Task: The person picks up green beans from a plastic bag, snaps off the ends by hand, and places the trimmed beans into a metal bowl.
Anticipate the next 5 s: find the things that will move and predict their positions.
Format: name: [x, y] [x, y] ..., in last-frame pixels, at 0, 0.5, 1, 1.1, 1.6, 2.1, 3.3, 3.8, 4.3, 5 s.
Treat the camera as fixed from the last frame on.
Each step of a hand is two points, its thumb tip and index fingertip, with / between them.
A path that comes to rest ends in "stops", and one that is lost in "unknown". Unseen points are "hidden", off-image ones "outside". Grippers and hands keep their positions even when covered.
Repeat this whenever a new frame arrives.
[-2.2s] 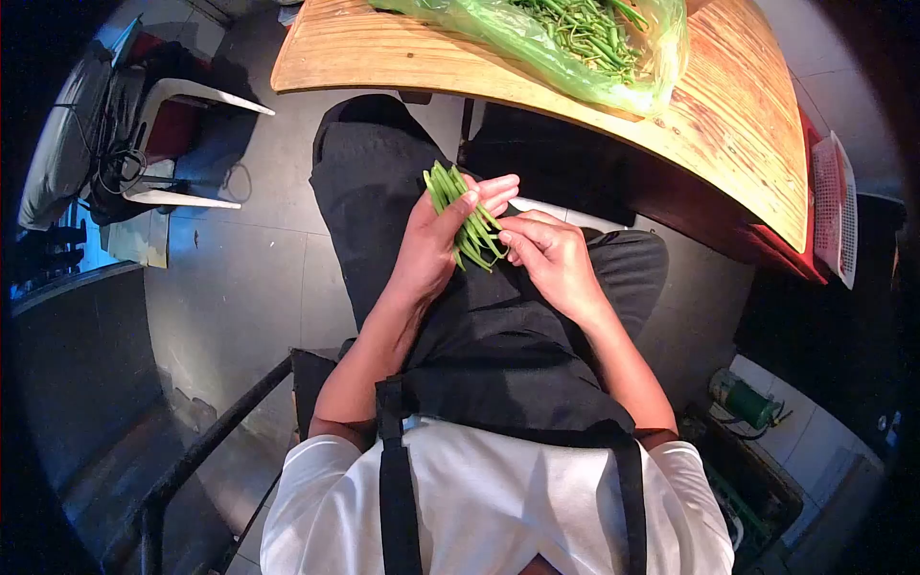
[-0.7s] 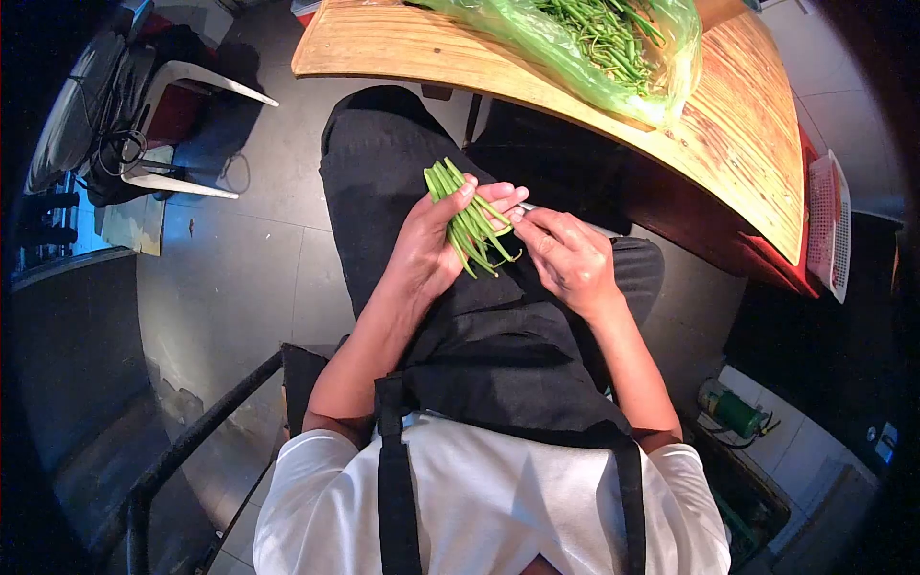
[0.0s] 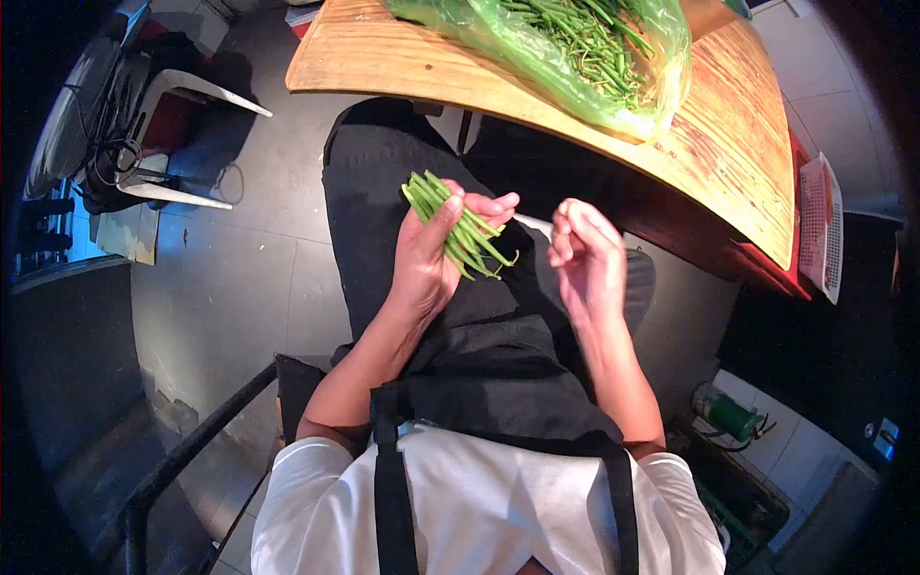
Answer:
bunch of green beans: [457, 227] [450, 217] [458, 212] [461, 213] [444, 210] [443, 212] [442, 204] [447, 213] [447, 217] [446, 201]
left hand: [455, 197]/[467, 190] [438, 185]/[457, 176] [457, 184]/[471, 174] [461, 185]/[474, 176] [434, 180]/[446, 173] [439, 185]/[447, 181] [452, 185]/[462, 184] [462, 199]/[468, 193] [435, 187]/[454, 179] [442, 174]/[455, 172]
right hand: [576, 206]/[563, 208] [671, 71]/[674, 50] [497, 220]/[492, 205] [493, 223]/[490, 209] [515, 212]/[514, 206] [493, 240]/[493, 234] [475, 241]/[479, 232] [492, 220]/[486, 232] [669, 54]/[655, 24] [485, 251]/[489, 236]

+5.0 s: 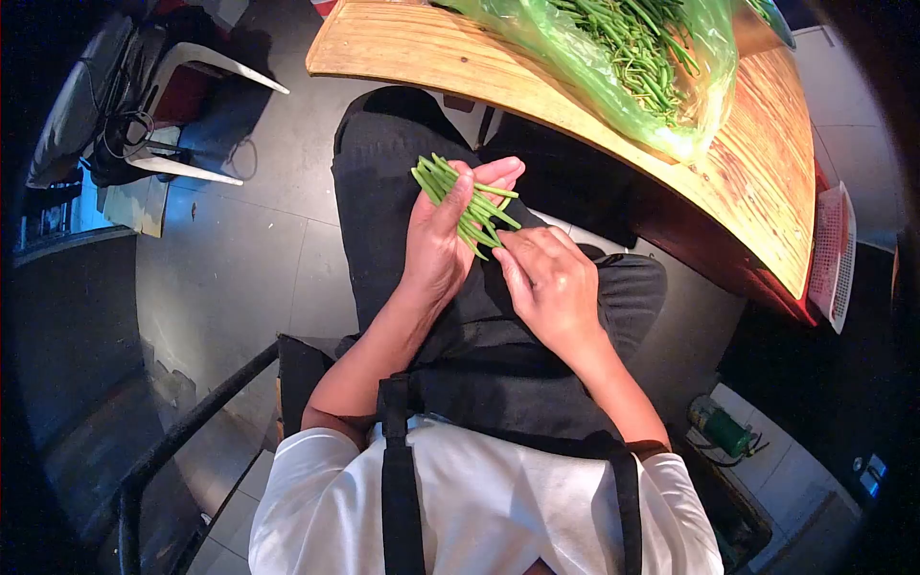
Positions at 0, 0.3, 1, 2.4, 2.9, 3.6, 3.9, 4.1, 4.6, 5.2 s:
left hand: [465, 174]/[478, 173] [474, 187]/[487, 184] [442, 171]/[459, 162] [452, 178]/[469, 174] [459, 175]/[481, 174] [450, 176]/[473, 172] [447, 185]/[468, 176] [448, 182]/[471, 175] [462, 177]/[479, 177] unknown
right hand: [503, 256]/[508, 241] [509, 240]/[499, 242] [703, 67]/[717, 38] [723, 112]/[744, 86] [505, 264]/[506, 250] [488, 263]/[488, 257] [512, 231]/[500, 239] [549, 227]/[538, 220] [737, 91]/[742, 63] [765, 150]/[763, 136]

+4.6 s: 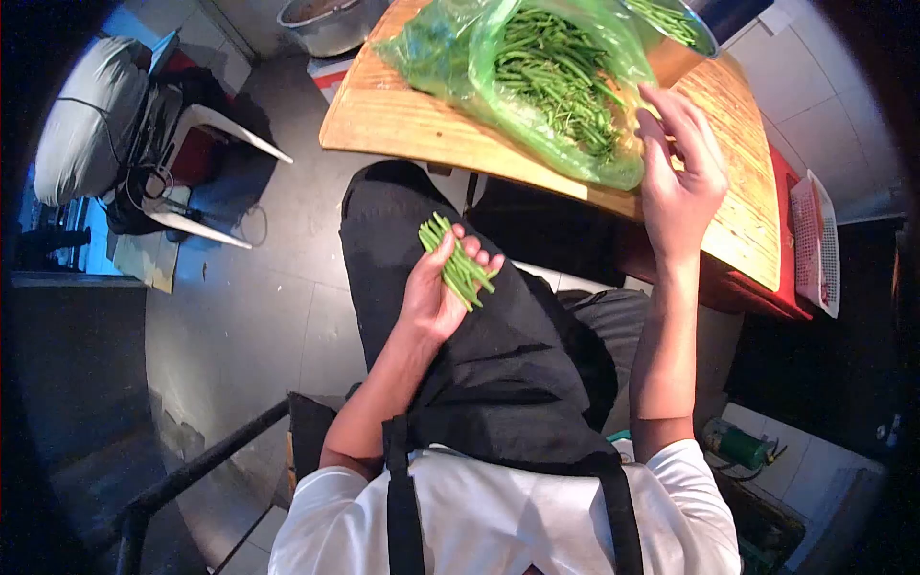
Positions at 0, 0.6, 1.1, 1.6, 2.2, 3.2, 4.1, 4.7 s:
bunch of green beans: [457, 260] outside hidden hidden hidden hidden hidden hidden
bunch of green beans: hidden hidden hidden hidden hidden hidden [595, 106] [628, 93]
left hand: [446, 231]/[461, 230] outside outside [511, 46]/[466, 1] [529, 193]/[547, 174] [543, 112]/[556, 97] [578, 109]/[593, 87] [580, 64]/[579, 50]
right hand: [648, 117]/[646, 92] [697, 159]/[693, 147] [699, 165]/[696, 154] [701, 168]/[703, 154] [624, 137]/[613, 119] [621, 153]/[622, 137] [607, 134]/[613, 117] [666, 132]/[669, 124]

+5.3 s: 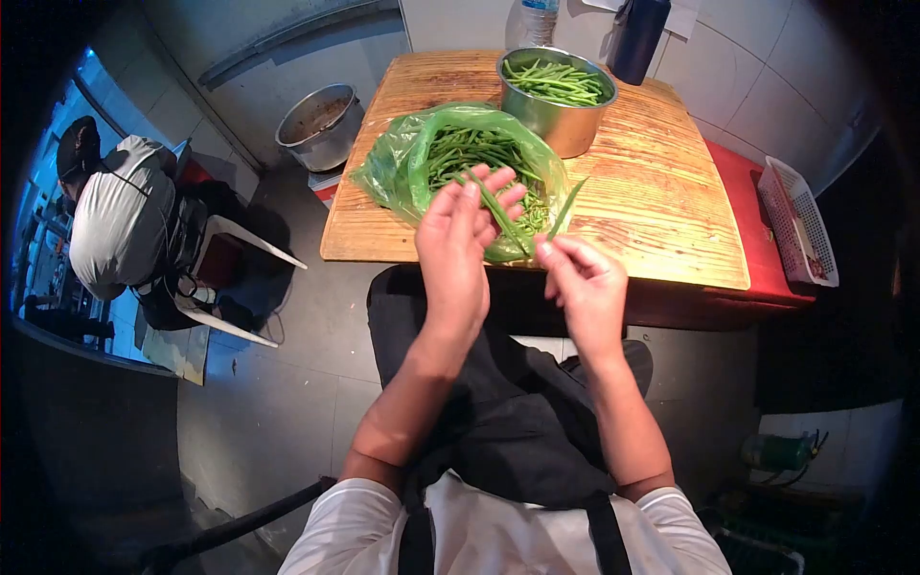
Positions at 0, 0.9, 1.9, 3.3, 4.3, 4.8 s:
bunch of green beans: [503, 218] [412, 313] [359, 196] [366, 206] [384, 184] [363, 211]
few green beans: hidden hidden hidden hidden [436, 134] [529, 129]
left hand: [468, 183]/[485, 171] [411, 282]/[418, 283] [374, 204]/[357, 187] [377, 213]/[362, 190] [395, 189]/[379, 177] [398, 195]/[374, 193]
right hand: [542, 247]/[538, 243] [487, 209]/[485, 203] [442, 186]/[437, 167] [453, 200]/[446, 186] [439, 141]/[434, 138] [532, 107]/[522, 94]

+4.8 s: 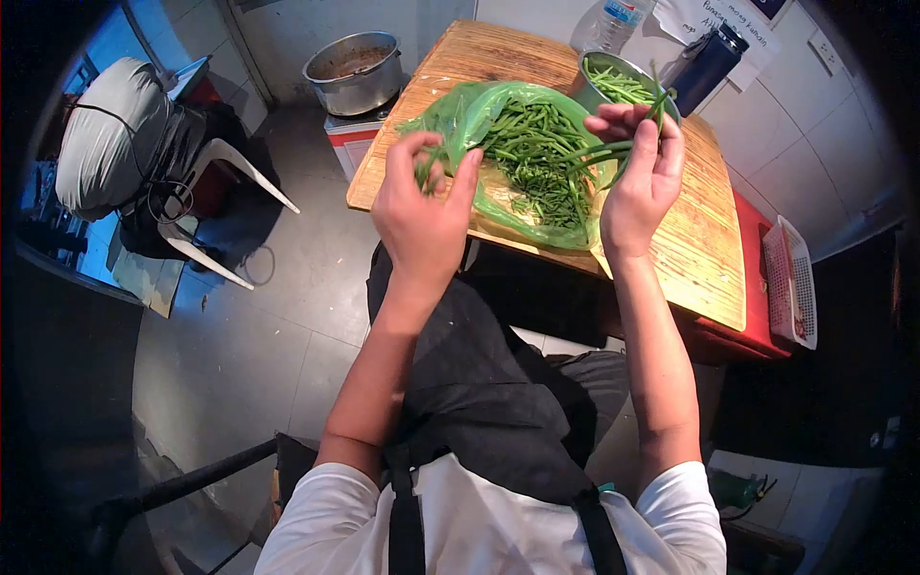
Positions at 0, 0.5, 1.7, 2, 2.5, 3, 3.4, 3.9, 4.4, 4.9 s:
bunch of green beans: [428, 167] [495, 328] [478, 370] [474, 367] [472, 360] [462, 349] stops
few green beans: [630, 141] [540, 314] hidden hidden hidden hidden hidden hidden hidden hidden
small handful of green beans: hidden hidden hidden hidden hidden hidden hidden hidden [582, 88] [611, 129]
left hand: [473, 160]/[445, 150] [513, 285]/[535, 303] [495, 353]/[498, 358] [487, 347]/[490, 355] [481, 337]/[496, 344] [474, 325]/[479, 333] [476, 331]/[480, 339] [480, 330]/[481, 340] [477, 329]/[481, 339] [473, 324]/[481, 336]
right hand: [642, 123]/[632, 106] [567, 264]/[542, 267] [485, 323]/[474, 323] [524, 290]/[529, 280] [592, 240]/[598, 244] [534, 274]/[544, 261] [534, 151]/[521, 115] [513, 137]/[515, 119] [554, 98]/[549, 89] [619, 122]/[604, 112]

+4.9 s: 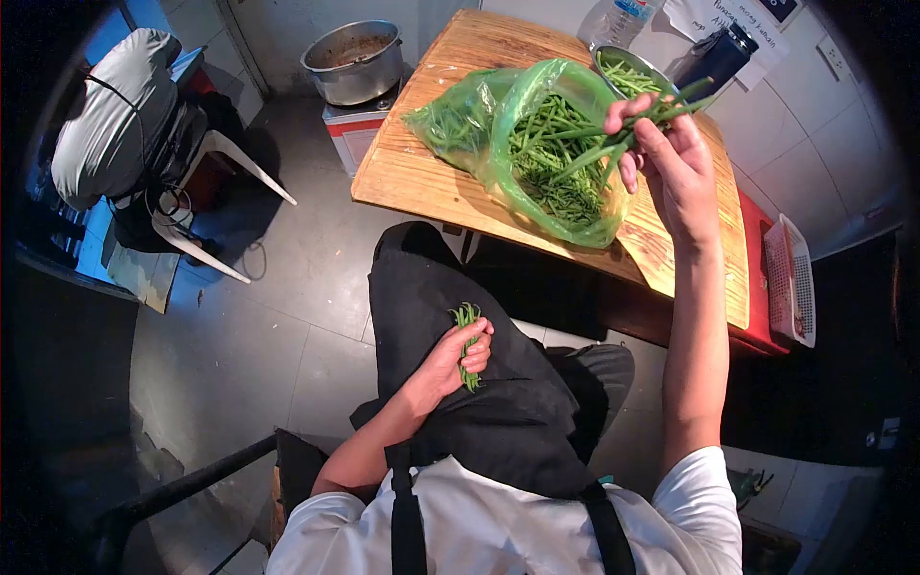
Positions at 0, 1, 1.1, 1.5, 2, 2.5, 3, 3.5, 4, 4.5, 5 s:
bunch of green beans: [467, 346] [459, 367] [457, 371] [457, 383] [459, 376] [466, 373] [470, 373] [471, 374] [470, 371] [474, 370] [475, 363]
left hand: [481, 320]/[489, 333] [473, 350]/[476, 332] [471, 357]/[473, 335] [477, 383]/[481, 362] [482, 372]/[476, 342] [490, 372]/[486, 339] [483, 350]/[488, 354] [486, 359]/[492, 361] [490, 355]/[493, 358] [491, 356]/[497, 360] [496, 352]/[497, 357]
right hand: [644, 120]/[629, 109] [495, 404]/[470, 393] [510, 387]/[490, 378] [465, 341]/[451, 327] [488, 343]/[485, 341] [490, 363]/[492, 359] [498, 358]/[498, 357] [498, 345]/[500, 341] [500, 351]/[497, 336] [510, 346]/[509, 331] [509, 344]/[507, 334]

